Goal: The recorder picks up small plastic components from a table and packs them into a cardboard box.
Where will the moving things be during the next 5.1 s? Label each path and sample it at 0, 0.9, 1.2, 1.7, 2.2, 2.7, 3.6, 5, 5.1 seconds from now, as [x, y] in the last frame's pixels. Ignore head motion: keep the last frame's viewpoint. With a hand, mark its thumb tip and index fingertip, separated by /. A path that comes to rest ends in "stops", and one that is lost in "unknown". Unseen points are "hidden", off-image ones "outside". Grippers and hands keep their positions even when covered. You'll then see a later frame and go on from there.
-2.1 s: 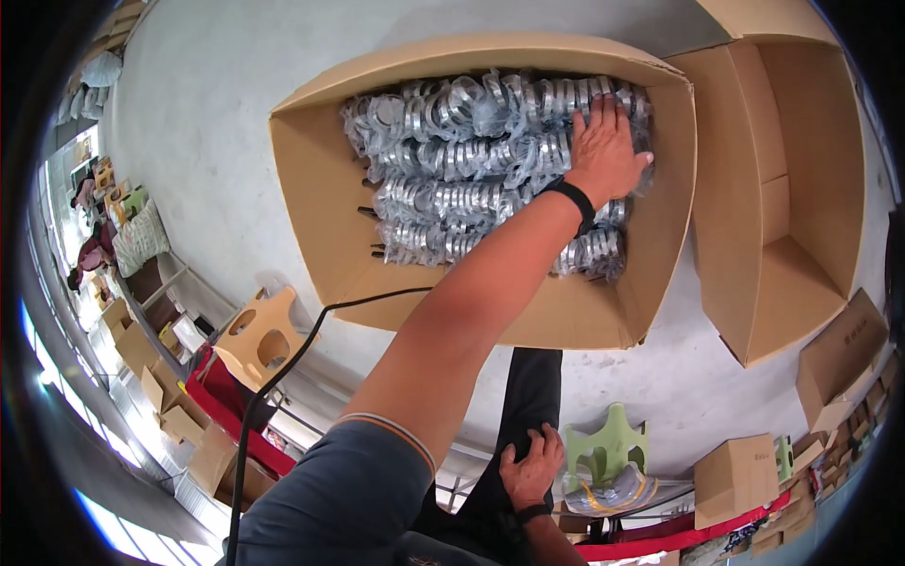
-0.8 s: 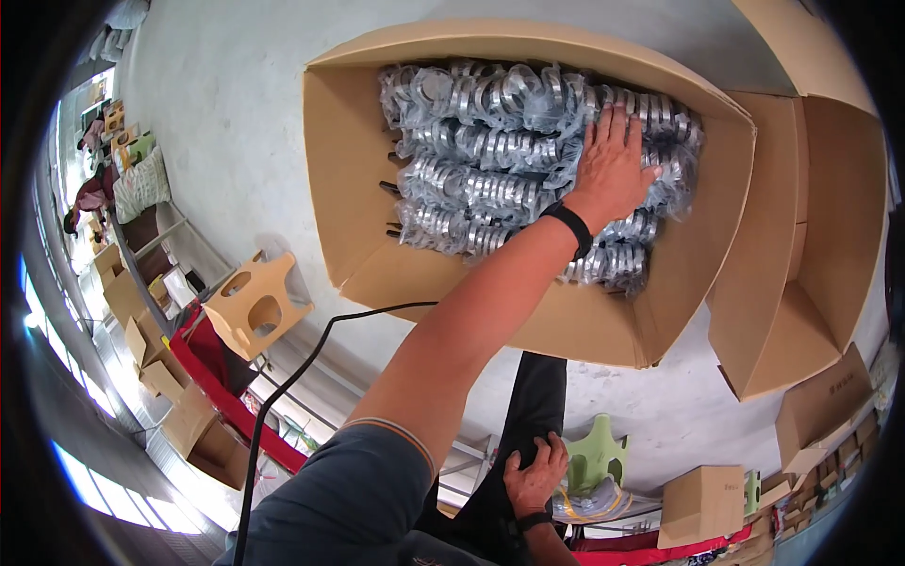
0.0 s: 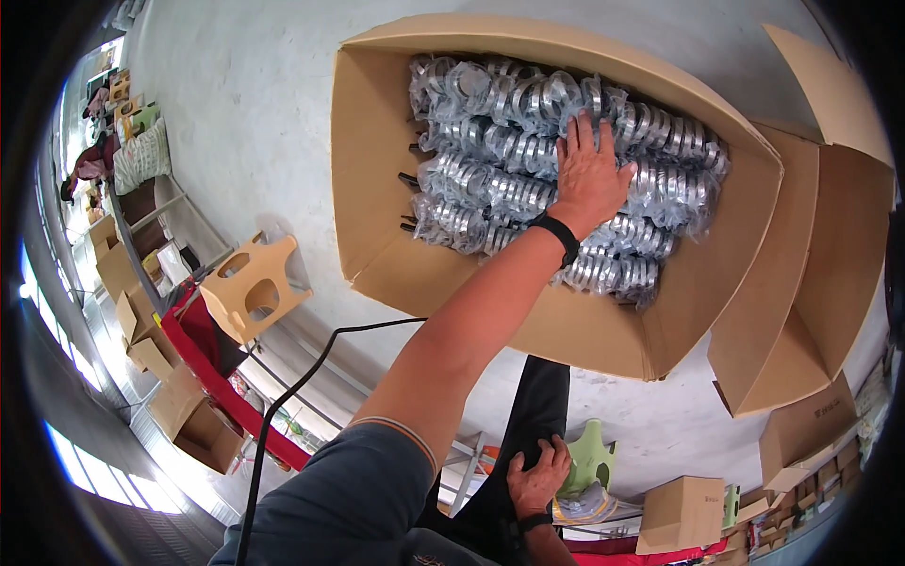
left hand: [631, 166]/[600, 119] [607, 152]/[580, 107] [586, 143]/[556, 104] [559, 138]/[529, 99] [541, 128]/[508, 91] [522, 112]/[483, 82] [506, 104]/[480, 73] [472, 249]/[463, 227] [459, 278]/[452, 257]

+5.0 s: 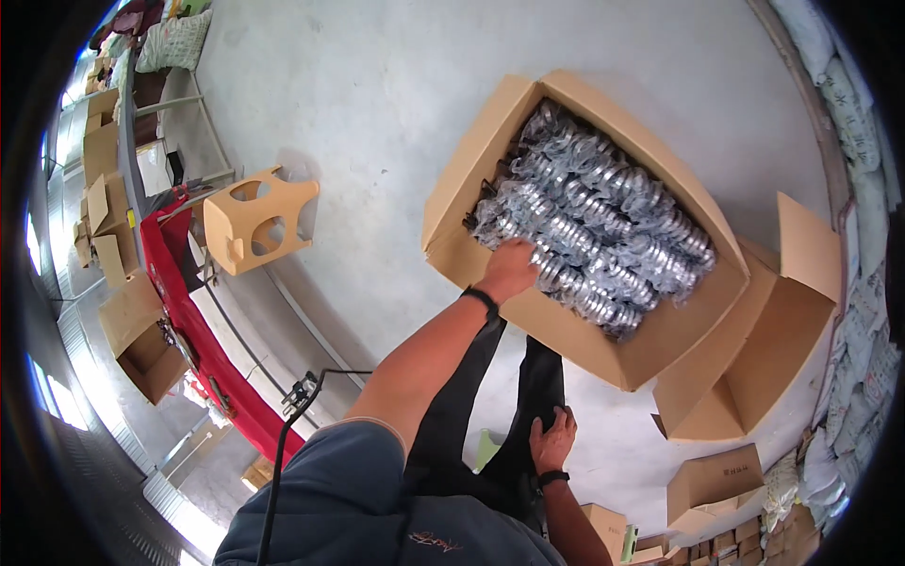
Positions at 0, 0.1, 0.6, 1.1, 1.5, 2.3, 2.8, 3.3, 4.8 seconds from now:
left hand: [535, 265]/[530, 246] [521, 283]/[517, 266] [439, 407]/[432, 392] outside outside outside [402, 546]/[394, 549] [403, 527]/[391, 527] [378, 519]/[370, 517]
right hand: [539, 422]/[557, 410] [545, 421]/[563, 409] [625, 442]/[631, 436] [653, 429]/[658, 419] [493, 443]/[502, 442] [344, 402]/[346, 404] [381, 461]/[384, 460] [434, 500]/[442, 491] [450, 489]/[455, 481]

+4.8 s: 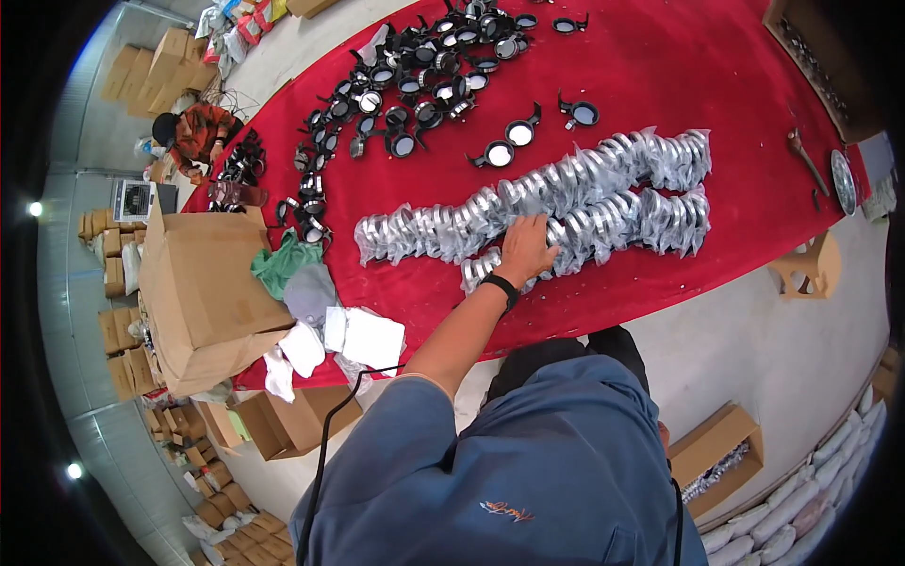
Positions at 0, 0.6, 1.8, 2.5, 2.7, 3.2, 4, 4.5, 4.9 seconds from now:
larger bunch of bagged silver components: [520, 256] [520, 256] [514, 269] [510, 282] [510, 282] [508, 282] [509, 282] [513, 281] [515, 277]
left hand: [554, 250]/[542, 217] [577, 247]/[566, 218] [487, 292]/[463, 251] [500, 299]/[485, 263] [498, 300]/[480, 260] [481, 294]/[472, 290] [489, 283]/[468, 270] [507, 278]/[486, 254] [522, 281]/[502, 252]
right hand: [645, 421]/[644, 419] [649, 419]/[646, 415] [577, 251]/[564, 220] [563, 275]/[536, 237] [563, 275]/[535, 235] [563, 275]/[546, 234] stops

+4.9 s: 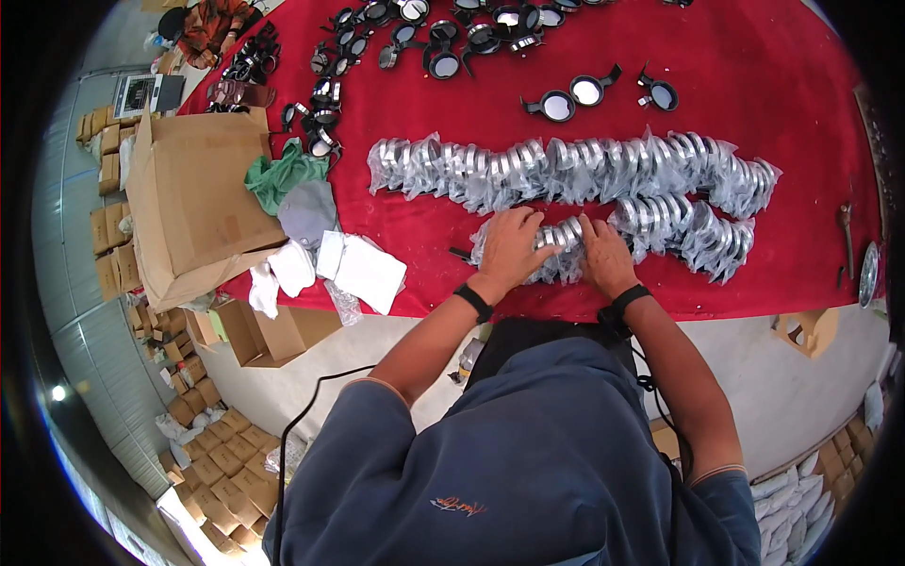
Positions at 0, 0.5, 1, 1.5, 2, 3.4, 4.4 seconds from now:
larger bunch of bagged silver components: [546, 249] [534, 255] [529, 257] [557, 309] [705, 430] [663, 483] [658, 464]
left hand: [551, 253]/[537, 215] [520, 272]/[529, 223] [517, 270]/[525, 230] [540, 314]/[566, 279] [700, 424]/[724, 423] [667, 478]/[666, 484] [667, 455]/[666, 463]
right hand: [588, 255]/[585, 214] [562, 266]/[538, 226] [544, 263]/[538, 235] [566, 311]/[578, 287] [698, 430]/[716, 426] [656, 482]/[659, 485] [651, 464]/[651, 470]

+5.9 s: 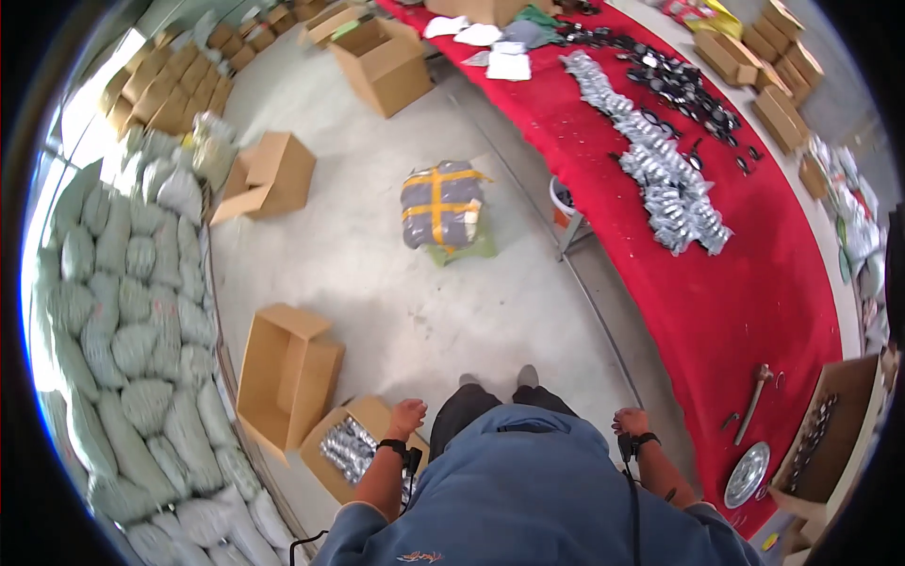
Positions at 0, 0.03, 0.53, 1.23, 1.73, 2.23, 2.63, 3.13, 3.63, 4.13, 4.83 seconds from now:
smaller bunch of bagged silver components: [648, 168] [648, 168] [648, 168] [648, 168] [644, 172] [627, 162] [612, 158] [604, 155] [600, 152] [617, 236] [481, 452]
left hand: [426, 403]/[423, 401] [427, 397]/[425, 395] [479, 260]/[474, 248] [643, 175]/[654, 161] [646, 190]/[661, 179] [623, 179]/[644, 170] [602, 153]/[630, 148] [593, 157]/[616, 153] [587, 150]/[614, 155] [601, 226]/[632, 250] [486, 437]/[478, 469]
right hand: [614, 412]/[613, 413] [615, 411]/[613, 412] [593, 417]/[592, 419] [612, 368]/[608, 369] [567, 336]/[564, 342] [631, 185]/[642, 180] [620, 185]/[633, 174] [605, 173]/[618, 164] [597, 166]/[609, 162] [609, 249]/[625, 255] [467, 438]/[472, 465]

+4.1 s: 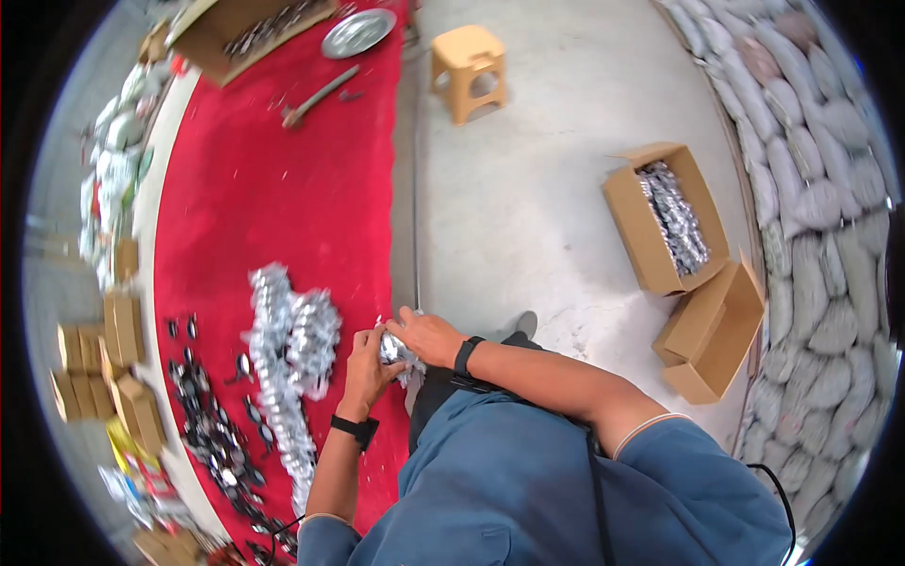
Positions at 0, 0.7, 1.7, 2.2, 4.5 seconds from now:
smaller bunch of bagged silver components: [397, 350] [622, 204] [675, 180] [650, 180] hidden
left hand: [405, 366]/[384, 325] [610, 217]/[626, 190] [666, 181]/[677, 178] [641, 182]/[650, 178] [623, 313]/[623, 317]
right hand: [408, 339]/[393, 324] [623, 223]/[628, 196] [666, 193]/[676, 183] [649, 189]/[653, 182] [460, 206]/[461, 206]

